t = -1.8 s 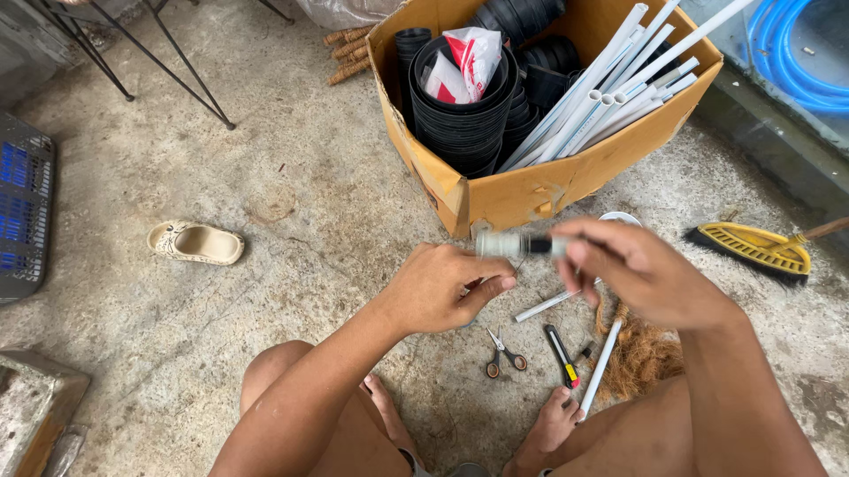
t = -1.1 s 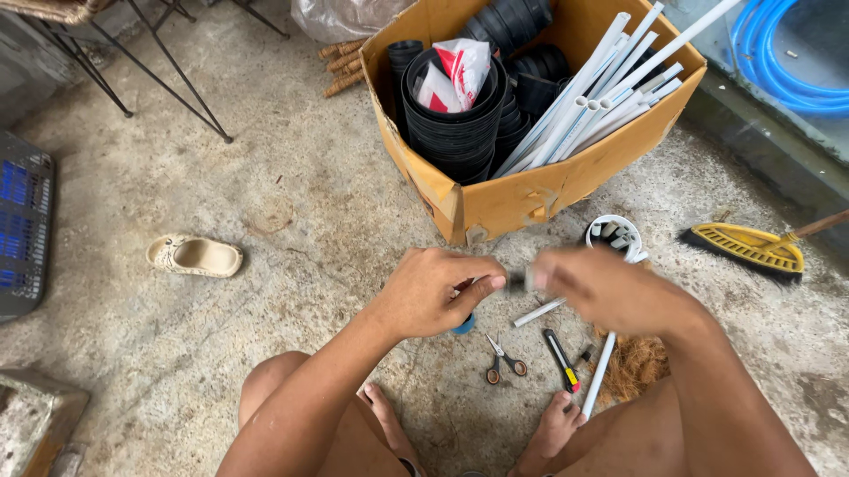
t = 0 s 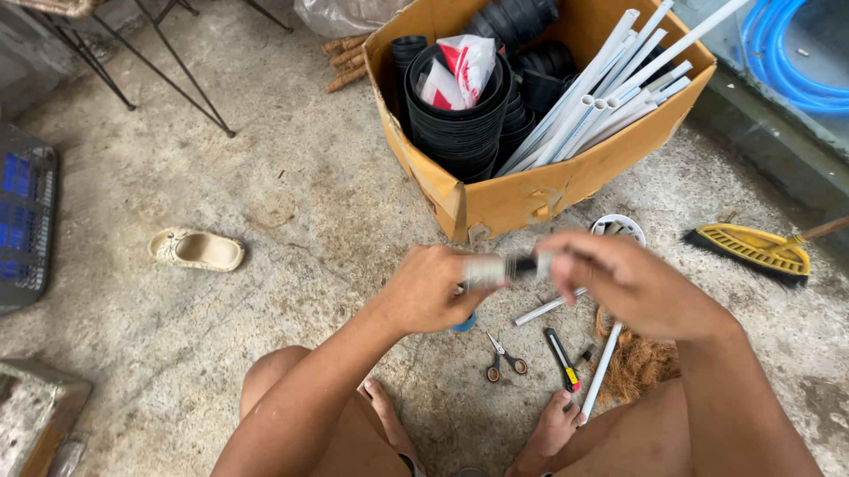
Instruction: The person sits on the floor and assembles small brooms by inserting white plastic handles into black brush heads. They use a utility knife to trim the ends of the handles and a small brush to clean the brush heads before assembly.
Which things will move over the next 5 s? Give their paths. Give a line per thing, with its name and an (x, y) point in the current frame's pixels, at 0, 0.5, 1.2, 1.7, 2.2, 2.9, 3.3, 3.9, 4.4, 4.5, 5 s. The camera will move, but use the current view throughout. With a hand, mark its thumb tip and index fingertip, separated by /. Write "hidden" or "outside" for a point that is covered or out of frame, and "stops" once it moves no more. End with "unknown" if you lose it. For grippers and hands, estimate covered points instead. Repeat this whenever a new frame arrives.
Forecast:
short grey tube wound with black thread: (516, 268) (509, 321) (528, 241) (513, 348) (520, 247) (541, 236) (529, 254) (526, 258) (518, 276) (522, 249) (529, 255)
left hand: (491, 289)/(504, 283) (499, 278)/(502, 279) (508, 290)/(505, 298) (500, 275)/(504, 274) (499, 268)/(506, 260) (501, 273)/(502, 274) (505, 271)/(505, 273) (505, 282)/(503, 288) (483, 293)/(496, 286) (498, 285)/(499, 281) (503, 283)/(506, 274)
right hand: (550, 268)/(530, 276) (536, 305)/(519, 311) (559, 248)/(541, 250) (534, 331)/(542, 332) (553, 263)/(535, 253) (565, 260)/(541, 245) (556, 273)/(546, 274) (555, 274)/(546, 268) (551, 273)/(524, 261) (551, 268)/(539, 251) (560, 261)/(535, 247)

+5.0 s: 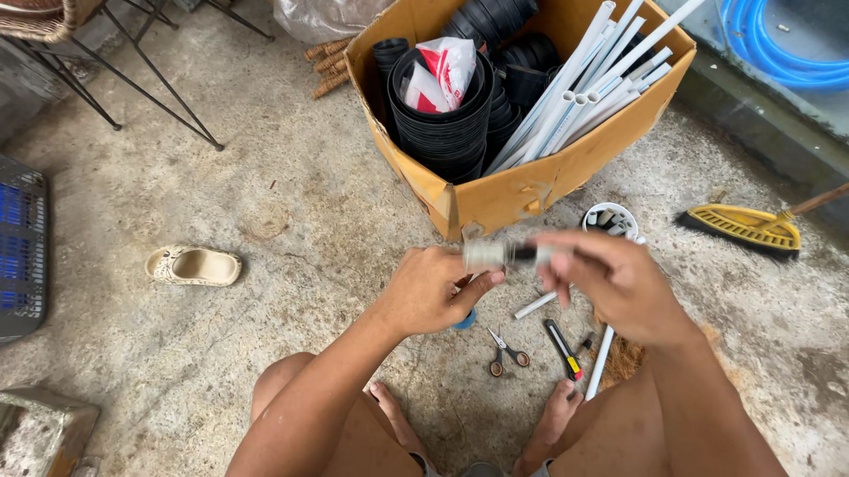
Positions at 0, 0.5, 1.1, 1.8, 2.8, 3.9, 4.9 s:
short grey tube wound with black thread: (519, 253) (509, 331) (507, 316) (524, 239) (510, 334) (514, 308) (527, 240)
left hand: (494, 283)/(497, 274) (495, 275)/(500, 275) (496, 276)/(496, 280) (496, 282)/(495, 281) (498, 280)/(500, 281) (505, 284)/(505, 290) (499, 288)/(500, 289)
right hand: (549, 258)/(524, 244) (535, 319)/(509, 312) (541, 308)/(514, 309) (564, 259)/(549, 242) (534, 335)/(509, 329) (533, 316)/(526, 319) (562, 256)/(544, 244)

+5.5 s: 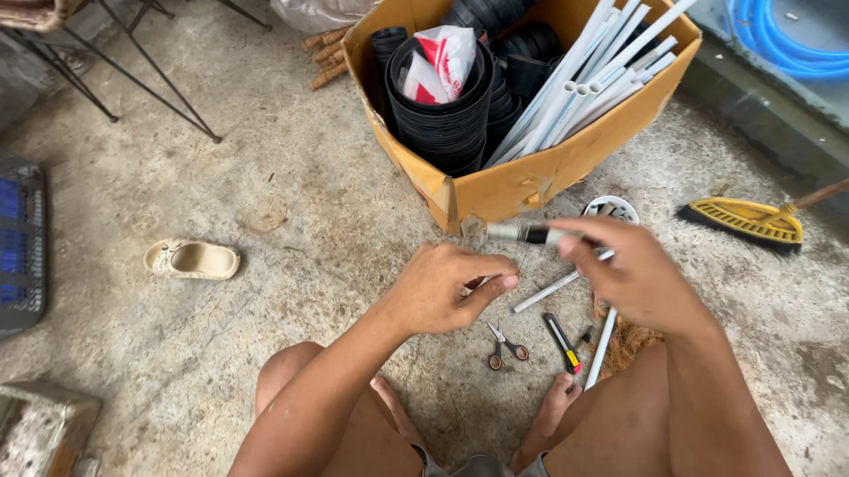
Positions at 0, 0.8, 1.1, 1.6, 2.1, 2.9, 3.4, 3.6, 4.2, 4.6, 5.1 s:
short grey tube wound with black thread: (533, 235) (527, 261) (519, 292) (531, 269) (550, 229) (549, 236) (541, 264) (527, 304) (543, 254) (527, 296) (544, 254)
right hand: (559, 273)/(537, 257) (558, 271)/(537, 262) (549, 295)/(524, 291) (563, 282)/(549, 270) (589, 249)/(570, 232) (586, 250)/(568, 234) (573, 267)/(545, 254) (564, 296)/(532, 285) (573, 260)/(546, 243) (566, 300)/(538, 290) (575, 269)/(558, 265)

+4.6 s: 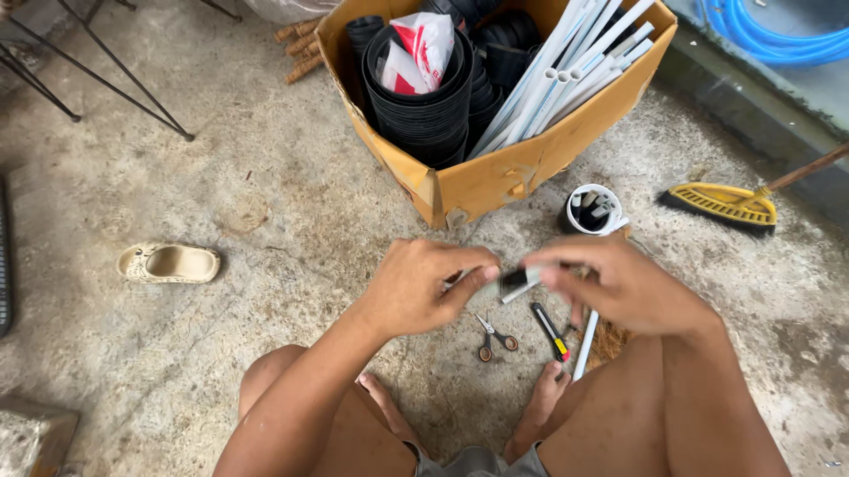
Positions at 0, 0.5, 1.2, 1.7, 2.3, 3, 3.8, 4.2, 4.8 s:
short grey tube wound with black thread: (512, 280) (527, 236) (510, 294) (511, 288) (505, 289) (520, 205) (501, 233) (486, 223) (477, 224)
left hand: (489, 269)/(495, 275) (491, 272)/(494, 270) (485, 265)/(492, 266) (488, 263)/(493, 263) (482, 261)/(492, 266) (492, 270)/(493, 265) (468, 254)/(470, 243) (460, 233)/(476, 211) (480, 238)/(484, 214)
right hand: (551, 282)/(522, 273) (559, 250)/(542, 246) (544, 273)/(522, 267) (543, 284)/(515, 278) (542, 287)/(518, 276) (553, 219)/(537, 199) (532, 234)/(518, 217) (512, 233)/(504, 211) (494, 242)/(497, 222)

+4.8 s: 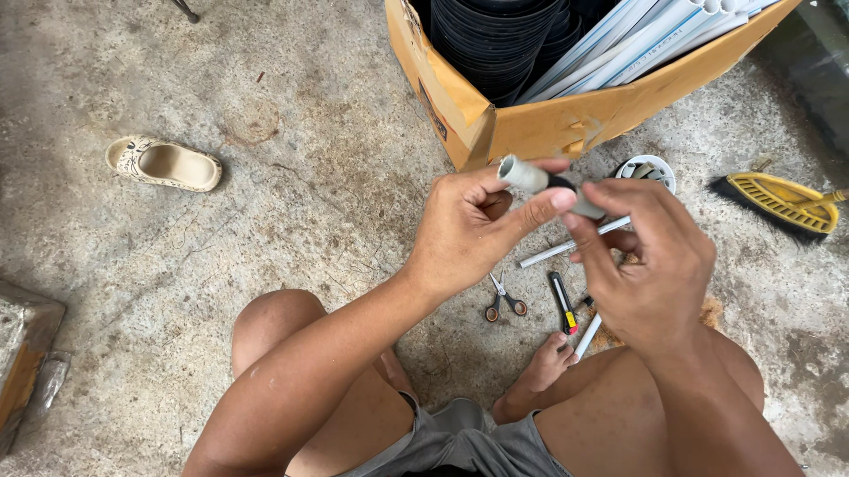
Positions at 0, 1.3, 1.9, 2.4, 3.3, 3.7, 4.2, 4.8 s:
short grey tube wound with black thread: (553, 187) (552, 181) (543, 180) (540, 187) (541, 186) (535, 182) (540, 184) (549, 181)
left hand: (559, 206)/(563, 175) (559, 199)/(581, 180) (554, 197)/(572, 178) (555, 203)/(576, 185) (552, 200)/(577, 180) (547, 193)/(570, 183) (552, 197)/(573, 191) (557, 206)/(579, 187)
right hand: (568, 211)/(578, 188) (559, 217)/(562, 208) (612, 192)/(545, 173) (612, 174)/(533, 182) (589, 181)/(549, 167) (594, 180)/(536, 175) (606, 180)/(551, 178) (646, 173)/(577, 235)

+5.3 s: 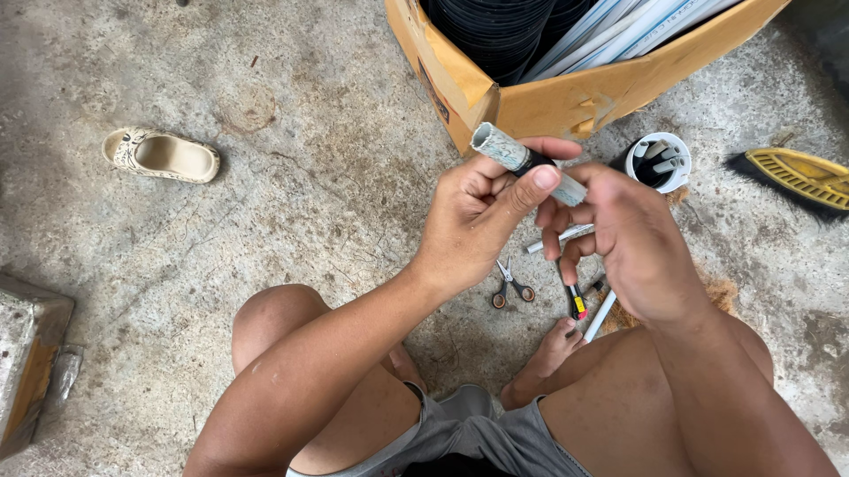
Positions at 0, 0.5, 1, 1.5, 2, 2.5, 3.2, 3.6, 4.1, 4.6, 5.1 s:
short grey tube wound with black thread: (531, 164) (529, 167) (533, 163) (526, 157) (568, 125) (549, 259) (595, 188) (567, 292) (564, 292) (589, 301) (599, 315)
left hand: (546, 178)/(571, 157) (551, 178)/(579, 155) (549, 172)/(573, 159) (546, 165)/(565, 149) (544, 168)/(546, 180) (552, 219)/(550, 219) (555, 245)/(553, 249) (566, 238)/(563, 237) (564, 244)/(563, 241) (560, 246)/(568, 241) (577, 249)/(584, 253)
right hand: (605, 180)/(533, 160) (587, 175)/(558, 161) (593, 154)/(532, 154) (567, 176)/(539, 160) (590, 149)/(562, 143) (576, 262)/(571, 267) (642, 207)/(607, 202) (596, 290)/(576, 283) (596, 285)/(576, 281) (628, 296)/(600, 299) (647, 307)/(614, 311)

